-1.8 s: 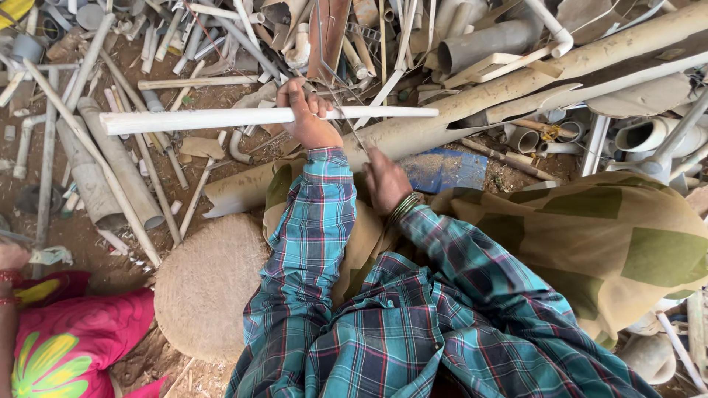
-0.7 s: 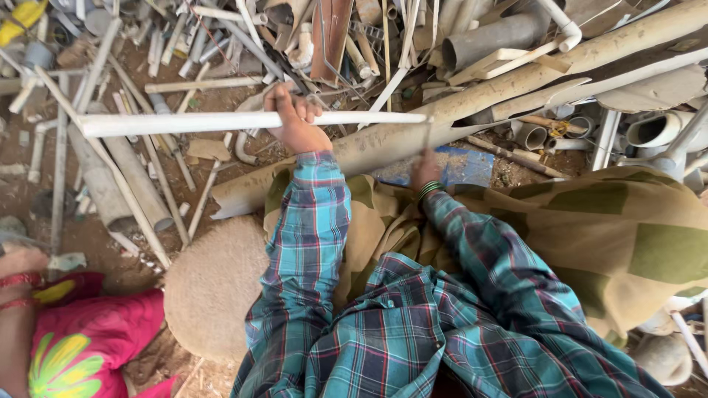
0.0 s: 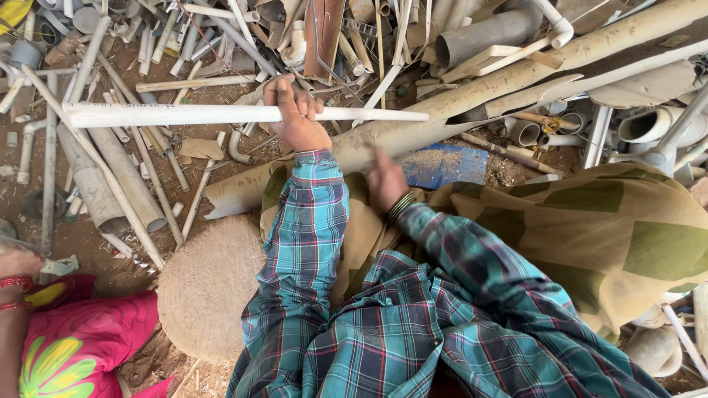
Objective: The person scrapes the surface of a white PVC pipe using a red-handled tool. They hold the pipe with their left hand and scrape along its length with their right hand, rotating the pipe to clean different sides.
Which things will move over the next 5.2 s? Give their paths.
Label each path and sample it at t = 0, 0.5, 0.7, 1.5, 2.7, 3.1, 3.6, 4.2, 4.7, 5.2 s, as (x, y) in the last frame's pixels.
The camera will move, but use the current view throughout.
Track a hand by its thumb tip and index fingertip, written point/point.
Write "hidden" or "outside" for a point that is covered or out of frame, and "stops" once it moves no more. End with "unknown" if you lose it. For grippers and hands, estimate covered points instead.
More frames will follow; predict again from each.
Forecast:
white PVC pipe with printed lettering: (249, 114) (249, 113) (253, 112) (248, 116) (249, 111) (251, 110) (248, 114) (315, 74) (243, 110) (239, 100)
red-handled scraping knife: (367, 134) (405, 126) (396, 122) (419, 134) (393, 129) (368, 130) (394, 132) (372, 149) (399, 116) (382, 113)
left hand: (277, 83)/(287, 83) (290, 79)/(303, 82) (302, 81)/(314, 87) (269, 83)/(280, 83) (286, 79)/(286, 72) (295, 81)/(300, 74) (288, 79)/(296, 74) (352, 82)/(351, 80) (287, 91)/(301, 89) (298, 86)/(315, 86)
right hand: (377, 166)/(374, 145) (398, 157)/(399, 136) (389, 151)/(390, 130) (401, 154)/(405, 141) (391, 153)/(391, 140) (374, 167)/(371, 147) (393, 155)/(393, 141) (379, 176)/(379, 172) (387, 147)/(400, 132) (382, 150)/(390, 133)

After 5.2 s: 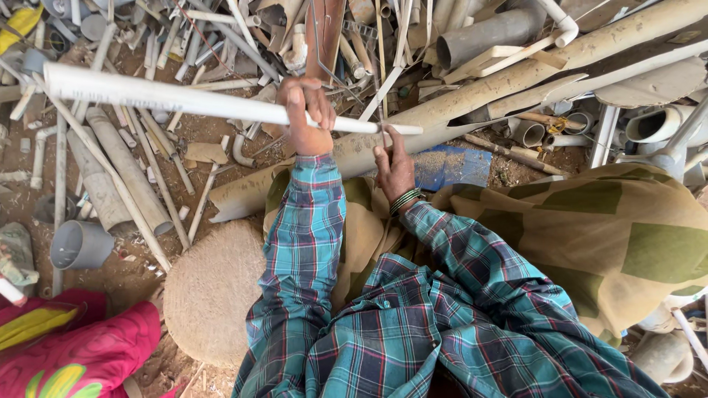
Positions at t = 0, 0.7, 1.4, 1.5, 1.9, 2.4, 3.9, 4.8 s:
white PVC pipe with printed lettering: (237, 108) (239, 65) (258, 61) (244, 59) (238, 71) (236, 78) (241, 69) (252, 60)
red-handled scraping knife: (381, 116) (409, 133) (392, 134) (422, 142) (415, 147) (420, 141) (361, 125) (365, 137)
left hand: (294, 92)/(311, 91) (292, 47)/(307, 50) (312, 48)/(325, 52) (305, 51)/(318, 53) (289, 53)/(302, 57) (274, 56)/(285, 61) (283, 57)/(296, 58) (132, 186)/(130, 162)
right hand: (381, 152)/(389, 135) (393, 158)/(388, 161) (386, 167)/(386, 157) (398, 161)/(394, 159) (395, 165)/(393, 167) (398, 165)/(394, 170) (374, 173)/(375, 168) (376, 171)/(377, 167)

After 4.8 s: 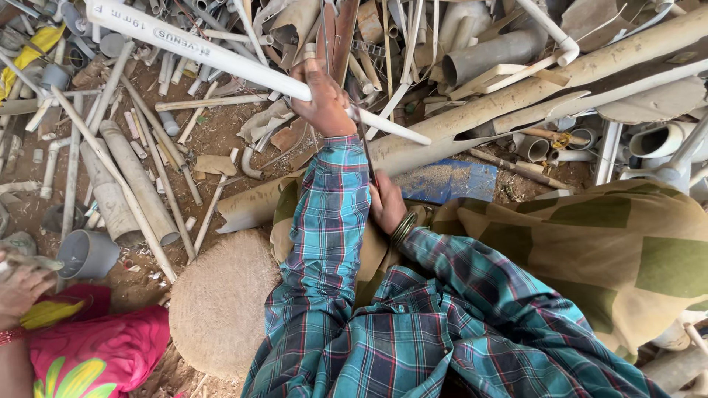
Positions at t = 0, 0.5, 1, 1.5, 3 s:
white PVC pipe with printed lettering: (260, 74) (255, 86) (236, 97) (242, 89) (245, 66)
red-handled scraping knife: (366, 148) (371, 168) (395, 164) (417, 151) (366, 123)
left hand: (142, 191)/(141, 168) (95, 253)/(128, 231) (245, 91)/(254, 92) (281, 72)/(291, 73) (305, 62)/(312, 63)
right hand: (378, 181)/(378, 177) (376, 185)/(376, 177) (385, 178)/(381, 179) (393, 170)/(391, 173) (374, 175)/(374, 171)

